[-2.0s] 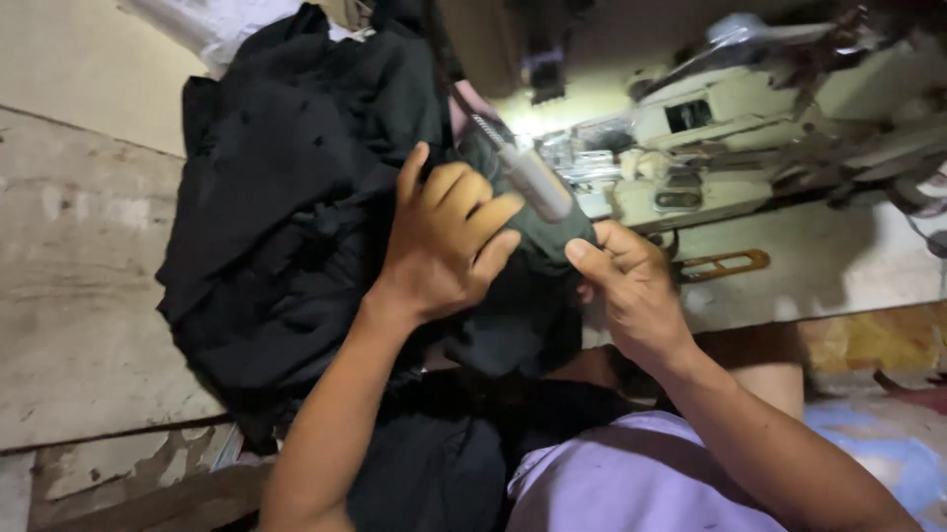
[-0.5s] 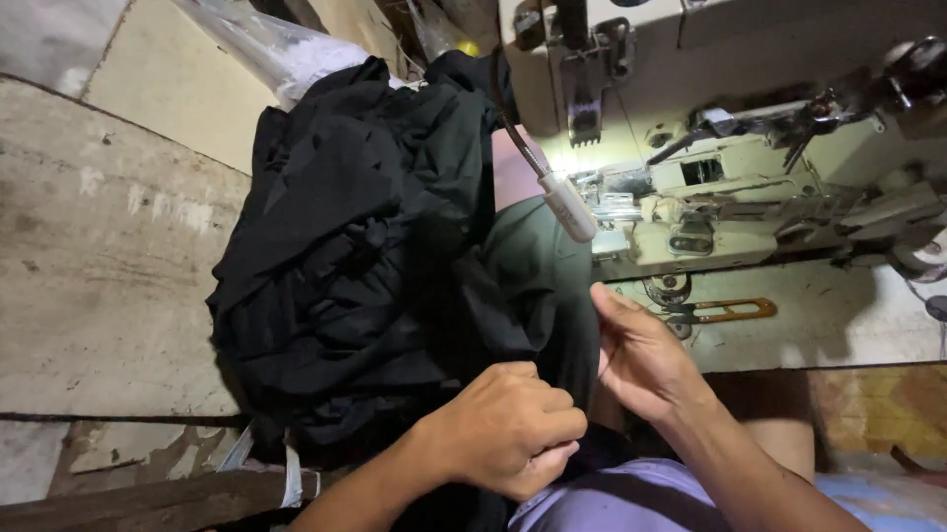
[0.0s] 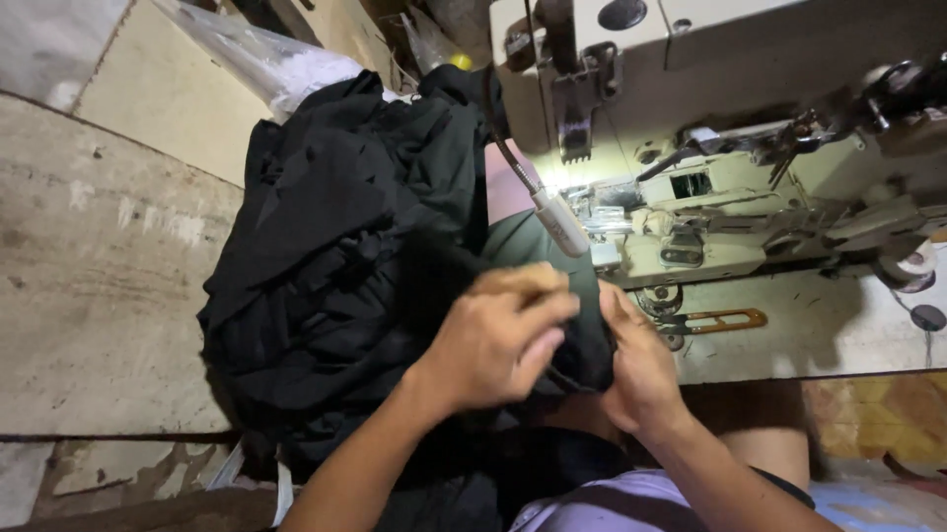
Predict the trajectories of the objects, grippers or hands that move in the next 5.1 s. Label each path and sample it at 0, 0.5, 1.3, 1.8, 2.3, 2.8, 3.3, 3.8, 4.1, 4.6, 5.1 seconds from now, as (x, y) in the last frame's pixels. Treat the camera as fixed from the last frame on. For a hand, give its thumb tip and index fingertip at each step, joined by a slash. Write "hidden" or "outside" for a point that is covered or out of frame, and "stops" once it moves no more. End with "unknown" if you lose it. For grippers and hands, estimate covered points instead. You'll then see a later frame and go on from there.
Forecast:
black garment: (555, 318) (548, 311) (499, 301) (524, 301) (545, 307) (528, 310) (522, 303) (531, 304) (545, 322) (559, 327) (557, 327)
left hand: (558, 339)/(572, 309) (522, 275)/(542, 230) (442, 292)/(436, 295) (528, 350)/(518, 348) (522, 331)/(521, 341) (505, 355)/(505, 342) (511, 370)/(538, 377) (508, 286)/(520, 265) (543, 319)/(565, 293) (579, 293)/(577, 282) (580, 296)/(573, 283)
right hand: (604, 297)/(581, 287) (593, 296)/(613, 334) (590, 274)/(575, 292) (552, 346)/(537, 343) (623, 321)/(606, 303) (583, 313)/(564, 306) (560, 348)/(558, 353) (595, 373)/(573, 369) (567, 396)/(565, 393) (591, 343)/(595, 358) (581, 343)/(586, 358)

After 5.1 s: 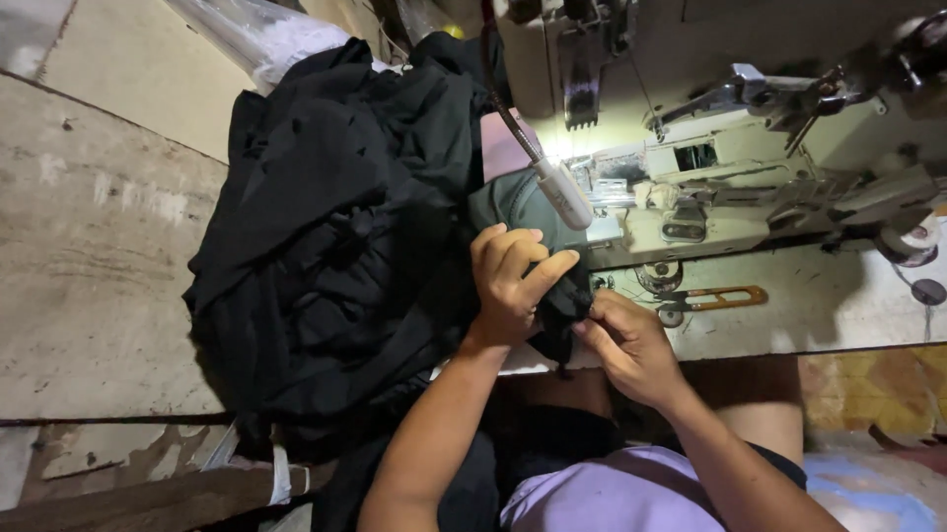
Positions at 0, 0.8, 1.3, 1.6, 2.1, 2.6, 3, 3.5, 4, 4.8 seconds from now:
black garment: (553, 303) (554, 298) (554, 300) (553, 300) (556, 304) (555, 303) (563, 303) (551, 291) (517, 266) (542, 289)
left hand: (578, 271)/(570, 257) (571, 263)/(568, 257) (574, 269)/(567, 256) (572, 271)/(568, 256) (575, 266)/(569, 257) (568, 273)/(567, 256) (542, 273)/(558, 258) (522, 254)/(534, 250) (498, 255)/(519, 215) (540, 354)/(526, 365)
right hand: (578, 319)/(583, 334) (575, 312)/(578, 328) (574, 311)/(579, 327) (573, 311)/(580, 329) (574, 313)/(579, 330) (593, 329)/(589, 344) (615, 353)/(610, 367) (605, 352)/(597, 362) (586, 265)/(578, 268) (587, 354)/(553, 339)

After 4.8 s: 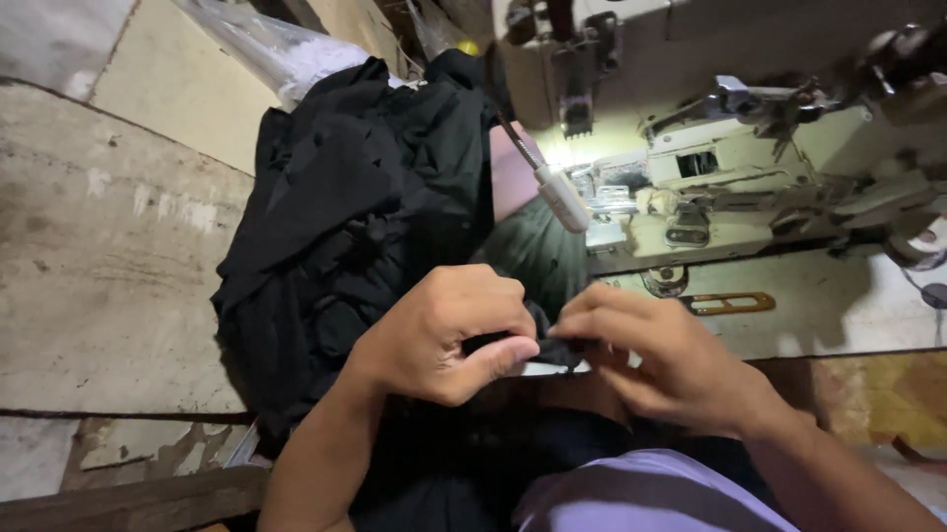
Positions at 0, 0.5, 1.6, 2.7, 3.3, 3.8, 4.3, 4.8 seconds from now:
black garment: (542, 288) (562, 275) (547, 289) (524, 251) (524, 316) (529, 328) (543, 302) (562, 310)
left hand: (537, 347)/(525, 359) (574, 342)/(571, 334) (551, 293)/(552, 251) (548, 321)/(569, 329) (570, 409)/(557, 386) (577, 447)/(577, 435) unknown
right hand: (585, 351)/(553, 337) (597, 323)/(590, 309) (582, 356)/(595, 356) (577, 326)/(582, 327) (586, 327)/(587, 330) (581, 316)/(591, 322) (592, 315)/(596, 317) (604, 356)/(608, 352)

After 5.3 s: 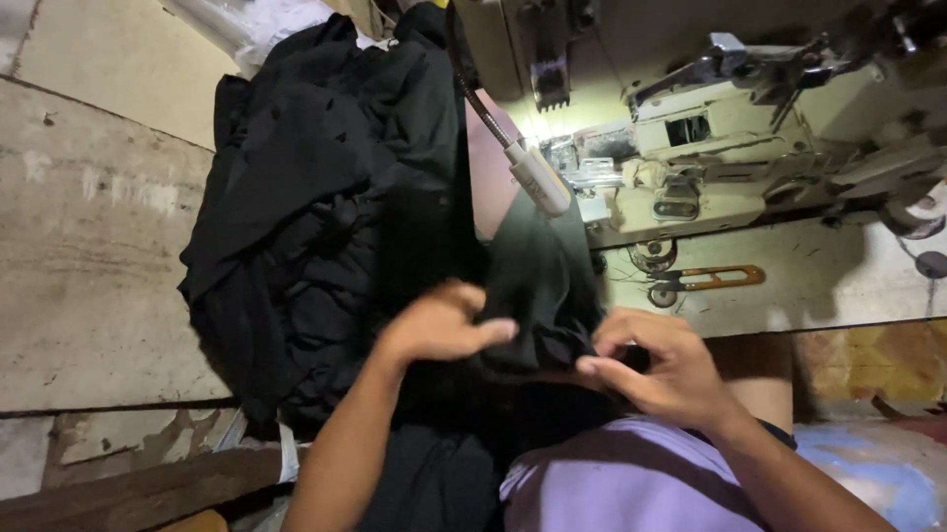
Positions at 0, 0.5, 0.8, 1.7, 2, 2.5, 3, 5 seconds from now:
black garment: (525, 303) (493, 273) (463, 247) (443, 254) (468, 245) (457, 270) (547, 273) (498, 258)
left hand: (512, 319)/(480, 329) (462, 264)/(466, 253) (429, 206)/(427, 181) (525, 313)/(570, 232) (577, 304)/(578, 245) (578, 186)/(556, 183) (530, 247)/(564, 201) (527, 163)/(494, 132)
right hand: (581, 364)/(595, 362) (578, 334)/(586, 332) (563, 272)/(561, 274) (582, 334)/(575, 338) (563, 329)/(555, 329) (567, 310)/(557, 312) (594, 334)/(586, 336) unknown

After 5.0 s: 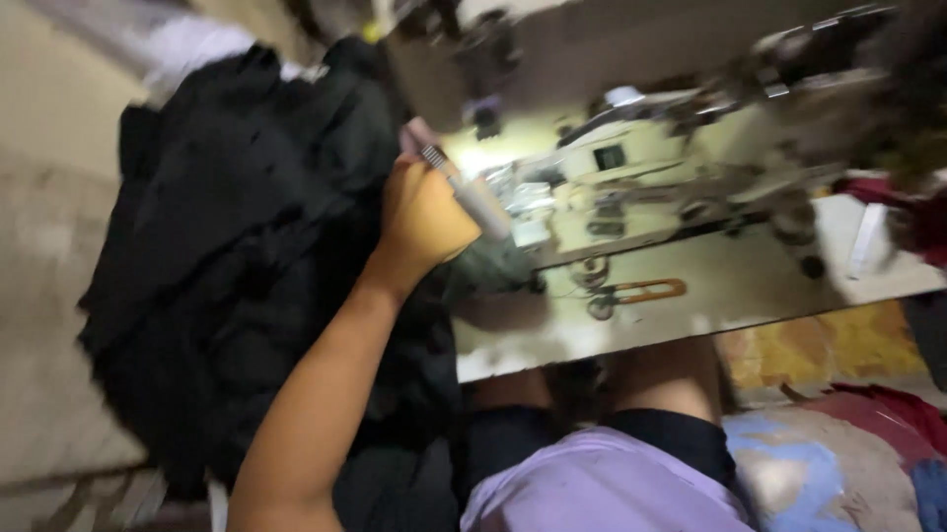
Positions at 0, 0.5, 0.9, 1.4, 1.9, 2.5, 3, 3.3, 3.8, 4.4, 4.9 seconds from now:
black garment: (451, 281) (418, 290) (406, 297) (434, 343) (445, 336) (448, 343) (487, 340) stops
orange thread snips: (641, 293) (641, 293) (641, 293) (623, 297) (537, 261) (512, 260) (603, 247) (562, 266) hidden hidden hidden
left hand: (475, 186)/(440, 157) (443, 184)/(439, 185) (416, 106)/(409, 105) (412, 280)/(387, 297) (438, 270)/(401, 308) (453, 276)/(419, 315) (501, 281)/(460, 311) (506, 277)/(463, 298) (513, 282)/(467, 302) (503, 285)/(456, 301) (517, 289)/(464, 302)

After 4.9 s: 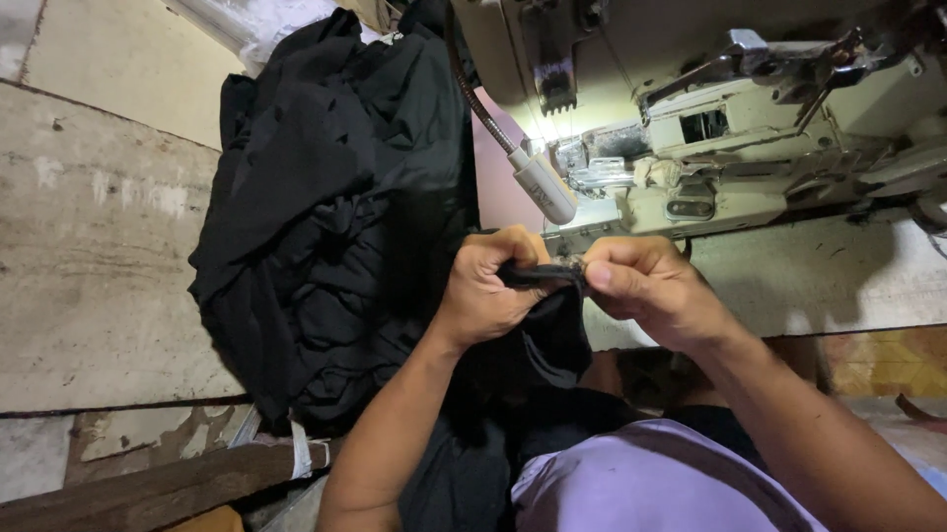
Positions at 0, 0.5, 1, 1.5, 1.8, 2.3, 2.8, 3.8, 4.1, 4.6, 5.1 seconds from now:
black garment: (542, 330) (542, 330) (536, 328) (532, 328) (540, 331) (554, 348) (580, 344) (571, 352) stops
orange thread snips: hidden hidden hidden (729, 251) (614, 286) (669, 256) (645, 268) (630, 278) stops
left hand: (575, 274)/(518, 283) (573, 280)/(516, 283) (560, 272)/(508, 279) (550, 267)/(499, 275) (563, 273)/(513, 283) (574, 300)/(600, 295) (589, 303)/(618, 296) (584, 308)/(600, 301) stops
right hand: (596, 269)/(583, 294) (598, 270)/(600, 302) (640, 260)/(642, 270) (700, 252)/(684, 251) (577, 293)/(566, 284) (626, 255)/(617, 266) (611, 253)/(609, 272) (597, 260)/(598, 285) stops

